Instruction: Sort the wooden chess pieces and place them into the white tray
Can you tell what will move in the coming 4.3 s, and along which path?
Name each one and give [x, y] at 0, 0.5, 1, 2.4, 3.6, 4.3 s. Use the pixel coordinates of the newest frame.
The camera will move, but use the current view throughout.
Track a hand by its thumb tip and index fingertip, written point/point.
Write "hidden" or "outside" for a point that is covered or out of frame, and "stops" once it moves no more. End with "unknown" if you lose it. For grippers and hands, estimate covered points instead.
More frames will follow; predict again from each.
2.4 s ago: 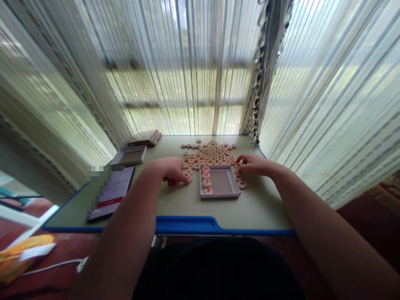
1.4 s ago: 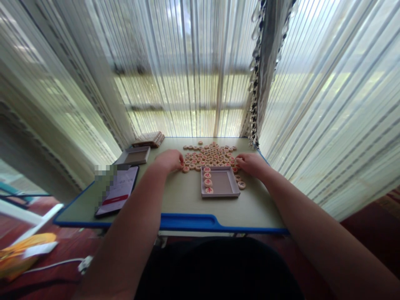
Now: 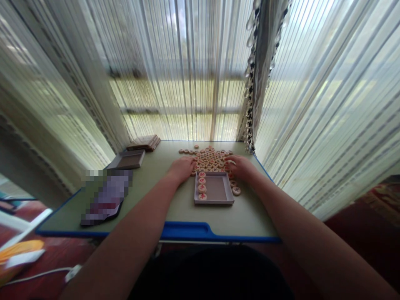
left hand: [197, 163]/[195, 161] [198, 163]/[199, 160] [198, 161]/[200, 155] [193, 165]/[197, 164] [172, 160]/[177, 153] [181, 159]/[184, 157]
right hand: [229, 163]/[224, 161] [229, 165]/[224, 159] [231, 160]/[230, 148] [237, 167]/[231, 167] [229, 176]/[229, 173] [233, 169]/[229, 170]

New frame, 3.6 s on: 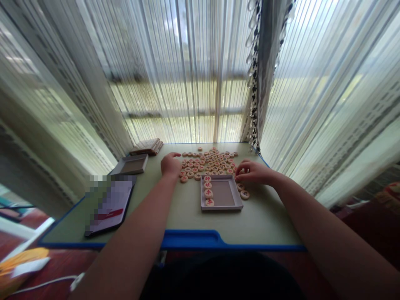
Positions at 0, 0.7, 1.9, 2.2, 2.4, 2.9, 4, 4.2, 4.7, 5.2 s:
round wooden chess piece with red character: hidden hidden [200, 156] [215, 165] [216, 166] [219, 188] [209, 197] [209, 197] [211, 200] [211, 200]
left hand: [175, 163]/[180, 156] [185, 162]/[187, 160] [203, 161]/[201, 154] [219, 169]/[217, 157] [220, 172]/[219, 161] [203, 164]/[202, 166] [203, 163]/[200, 166] [204, 164]/[201, 167] [195, 159]/[191, 156] [184, 150]/[187, 154]
right hand: [236, 178]/[235, 176] [239, 171]/[235, 172] [234, 164]/[230, 160] [219, 172]/[216, 164] [219, 172]/[217, 167] [220, 194]/[220, 188] [214, 203]/[208, 200] [214, 201]/[209, 197] [226, 173]/[221, 172] [230, 168]/[228, 167]

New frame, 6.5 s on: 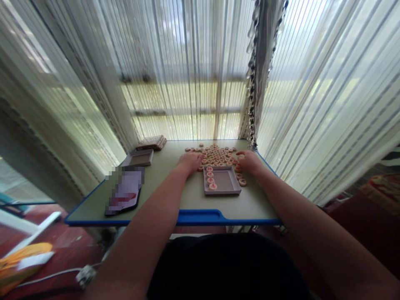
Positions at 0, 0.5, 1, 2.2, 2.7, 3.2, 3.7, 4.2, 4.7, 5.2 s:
round wooden chess piece with red character: hidden hidden hidden [208, 149] [208, 139] [217, 168] [216, 172] stops
left hand: [204, 155]/[202, 157] [202, 154]/[200, 158] [189, 154]/[193, 150] [199, 148]/[201, 149] [198, 149]/[200, 150] [194, 153]/[197, 152] [197, 153]/[200, 153] stops
right hand: [240, 157]/[236, 155] [236, 159]/[235, 159] [238, 158]/[235, 156] [205, 149]/[207, 149] [207, 141]/[204, 139] [219, 171]/[217, 169] [217, 174]/[215, 170] stops

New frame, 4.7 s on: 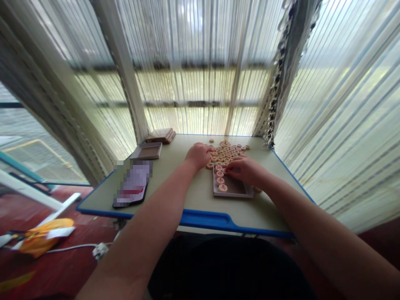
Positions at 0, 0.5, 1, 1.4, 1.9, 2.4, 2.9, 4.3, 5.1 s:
left hand: [209, 152]/[212, 152] [207, 152]/[211, 151] [202, 148]/[202, 147] [199, 152]/[201, 143] [207, 153]/[207, 150] [200, 154]/[204, 147] [192, 151]/[198, 145] [198, 150]/[204, 147] [199, 148]/[201, 147]
right hand: [227, 172]/[225, 172] [228, 171]/[227, 172] [246, 158]/[246, 157] [248, 159]/[247, 158] [246, 159]/[250, 162] [244, 158]/[245, 158] [243, 159]/[244, 157] [245, 155]/[245, 151] [251, 158]/[252, 158]

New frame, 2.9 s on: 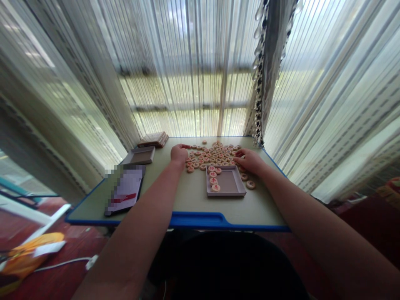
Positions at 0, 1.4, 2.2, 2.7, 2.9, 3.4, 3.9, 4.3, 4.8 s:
left hand: [185, 153]/[190, 147] [191, 152]/[196, 149] [192, 150]/[194, 149] [192, 154]/[193, 148] [193, 155]/[196, 150] [198, 156]/[199, 155] [200, 155]/[199, 156] [198, 155]/[200, 153] [202, 155]/[200, 153]

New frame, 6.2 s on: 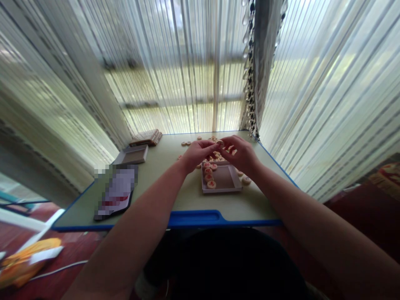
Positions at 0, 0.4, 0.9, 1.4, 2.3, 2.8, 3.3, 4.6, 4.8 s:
round wooden chess piece with red character: [220, 144] [219, 148] [220, 154] [215, 163] stops
round wooden chess piece with red character: hidden hidden hidden hidden hidden hidden [202, 153] [213, 151] [210, 152]
left hand: [220, 146]/[220, 148] [219, 146]/[219, 151] [213, 142]/[211, 150] [208, 144]/[207, 151] [185, 138]/[187, 143] [208, 152]/[209, 151] [203, 151]/[203, 148] [218, 151]/[215, 145] [217, 150]/[215, 146]
right hand: [218, 150]/[219, 144] [218, 153]/[217, 148] [218, 156]/[219, 152] [214, 167]/[214, 162] [216, 165]/[216, 162] [221, 154]/[219, 154] [220, 154]/[218, 155] [216, 159]/[214, 154] [215, 159]/[213, 154]

